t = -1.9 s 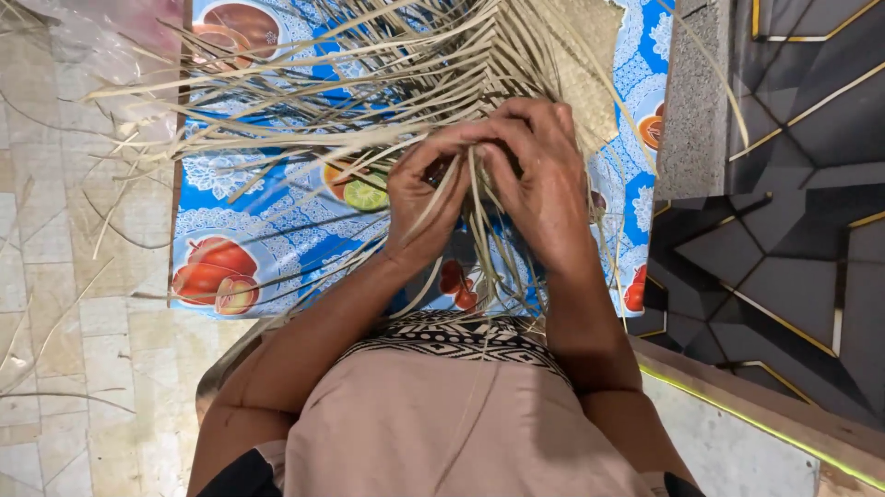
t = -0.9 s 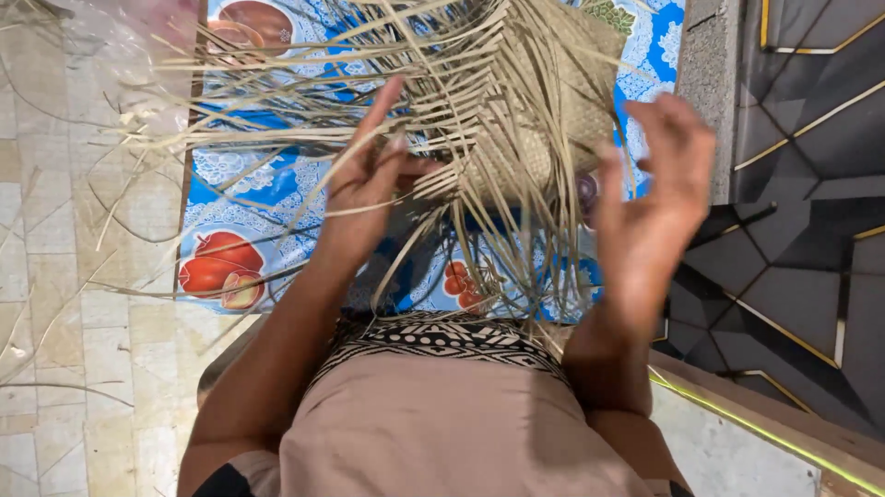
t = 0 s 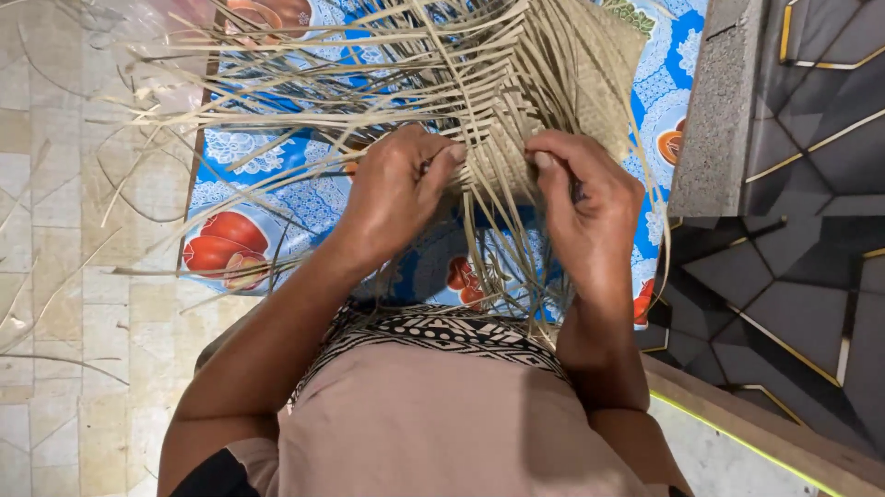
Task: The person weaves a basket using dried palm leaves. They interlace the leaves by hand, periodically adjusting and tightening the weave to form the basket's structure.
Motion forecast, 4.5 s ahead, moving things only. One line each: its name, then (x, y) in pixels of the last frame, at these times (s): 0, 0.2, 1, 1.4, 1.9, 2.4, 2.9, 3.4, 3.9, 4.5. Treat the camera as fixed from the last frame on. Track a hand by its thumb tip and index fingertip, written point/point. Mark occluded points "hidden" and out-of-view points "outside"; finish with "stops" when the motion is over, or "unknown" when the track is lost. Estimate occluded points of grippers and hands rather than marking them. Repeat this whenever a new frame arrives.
partly woven palm leaf basket: (523, 94) (518, 93) (519, 87) (519, 77) (521, 77) (521, 90) (517, 84) (518, 66) (527, 74) (536, 71)
left hand: (455, 151)/(461, 152) (459, 157)/(466, 155) (459, 161)/(459, 155) (450, 164)/(460, 165) (460, 156)/(467, 165) (461, 160)/(469, 154) (463, 155)/(469, 152) (467, 154)/(470, 161) (472, 143)/(479, 136) (492, 149)/(490, 143)
right hand: (550, 148)/(528, 143) (535, 145)/(518, 138) (505, 154)/(492, 142) (456, 142)/(457, 136) (461, 164)/(463, 156) (463, 207)/(464, 197) (484, 169)/(470, 156) (539, 103)/(498, 93) (492, 126)/(481, 122) (508, 123)/(495, 108)

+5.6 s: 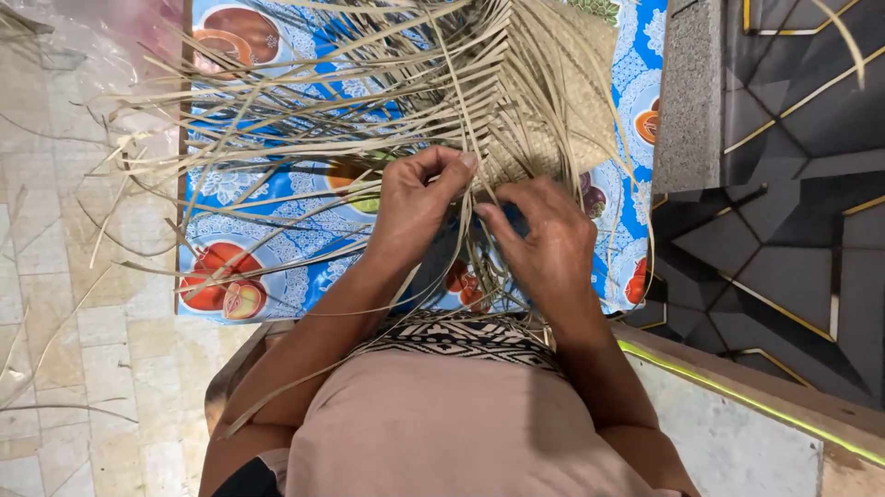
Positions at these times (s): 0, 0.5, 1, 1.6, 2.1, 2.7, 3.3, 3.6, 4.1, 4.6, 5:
partly woven palm leaf basket: (509, 88) (473, 104) (505, 75) (511, 91) (514, 88) (505, 91) (504, 109) (508, 116) (516, 101) (506, 88) (507, 73)
left hand: (472, 158)/(476, 165) (485, 179)/(481, 183) (476, 165)/(476, 151) (482, 162)/(479, 178) (491, 162)/(488, 178) (466, 154)/(464, 182) (461, 181)/(468, 188) (480, 191)/(477, 197) (474, 188)/(471, 184) (477, 163)/(474, 157) (481, 159)/(472, 147)
right hand: (481, 204)/(495, 200) (479, 57)/(463, 62) (472, 151)/(470, 135) (493, 195)/(502, 187) (502, 157)/(485, 149) (452, 242)/(434, 216) (529, 237)/(528, 218) (524, 233)/(521, 218) (495, 254)/(501, 218) (488, 200)/(485, 191) (490, 153)/(479, 137)

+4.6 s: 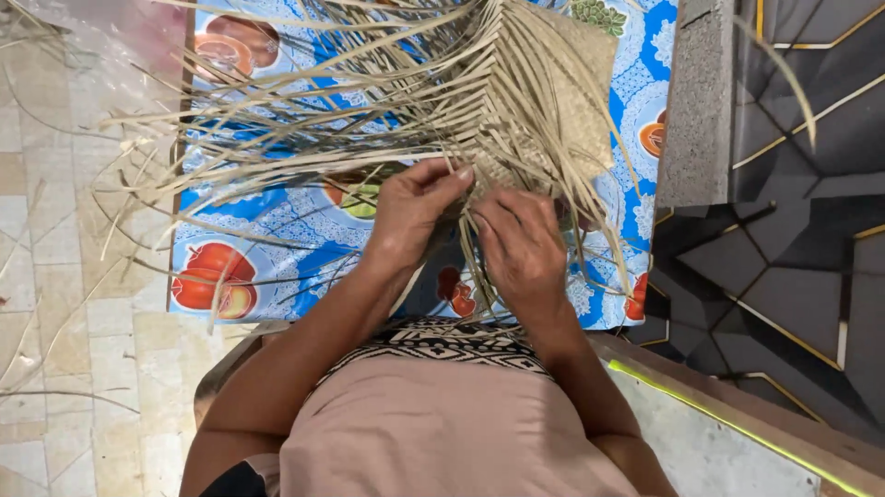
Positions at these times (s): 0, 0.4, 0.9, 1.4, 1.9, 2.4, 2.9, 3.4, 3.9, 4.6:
left hand: (470, 173)/(469, 166) (471, 170)/(463, 157) (466, 158)/(454, 125) (425, 168)/(414, 113) (413, 265)/(428, 221) (439, 171)/(437, 174) (423, 164)/(429, 166) (442, 184)/(448, 180) (443, 190)/(450, 199) (445, 200)/(456, 195)
right hand: (478, 212)/(474, 202) (477, 165)/(467, 149) (469, 160)/(466, 157) (361, 258)/(356, 253) (523, 174)/(516, 175) (494, 180)/(498, 163) (477, 189)/(481, 160) (446, 207)/(461, 190) (590, 231)/(601, 237) (582, 270)/(553, 269)

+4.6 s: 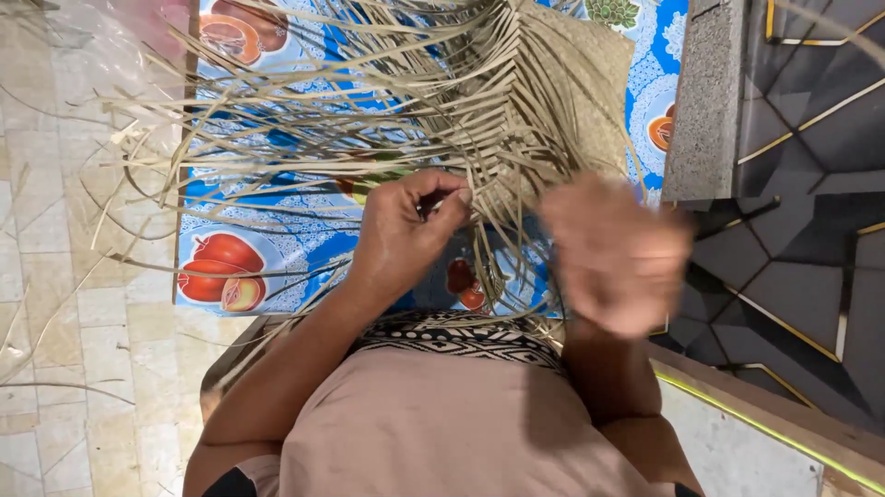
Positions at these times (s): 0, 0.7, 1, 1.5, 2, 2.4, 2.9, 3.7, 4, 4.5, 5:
partly woven palm leaf basket: (517, 99) (511, 95) (510, 93) (511, 95) (515, 95) (518, 92) (517, 85) (516, 87) (511, 86) (509, 92) (515, 71)
left hand: (464, 193)/(474, 187) (461, 187)/(468, 184) (463, 187)/(471, 187) (448, 197)/(473, 187) (472, 186)/(483, 178) (474, 177)/(483, 179) (479, 177)/(482, 169) (475, 180)/(480, 175) (477, 175)/(478, 164) (475, 165)/(477, 165) (467, 182)/(476, 186)
right hand: (613, 264)/(583, 263) (510, 197)/(503, 164) (476, 204)/(457, 196) (475, 176)/(471, 172) (473, 172)/(470, 162) (481, 207)/(467, 201) (481, 162)/(472, 152) (472, 169)/(466, 156) (480, 164)/(475, 153) (486, 217)/(471, 206) (481, 120)/(467, 113)

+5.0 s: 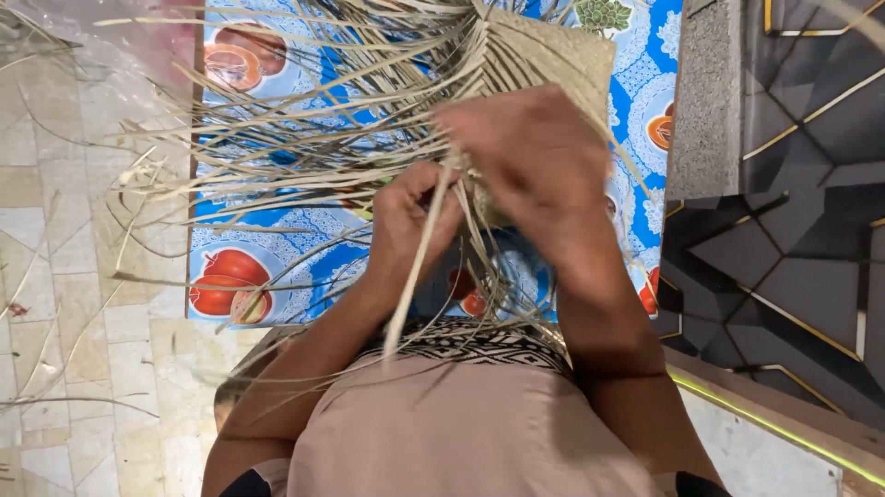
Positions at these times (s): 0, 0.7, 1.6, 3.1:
partly woven palm leaf basket: (492, 80) (493, 98) (489, 105) (506, 107)
left hand: (457, 190)/(466, 193) (468, 165)/(464, 183) (380, 135)/(372, 131) (500, 195)/(498, 196)
right hand: (458, 130)/(442, 124) (446, 225)/(444, 217) (545, 218)/(543, 237) (510, 204)/(520, 195)

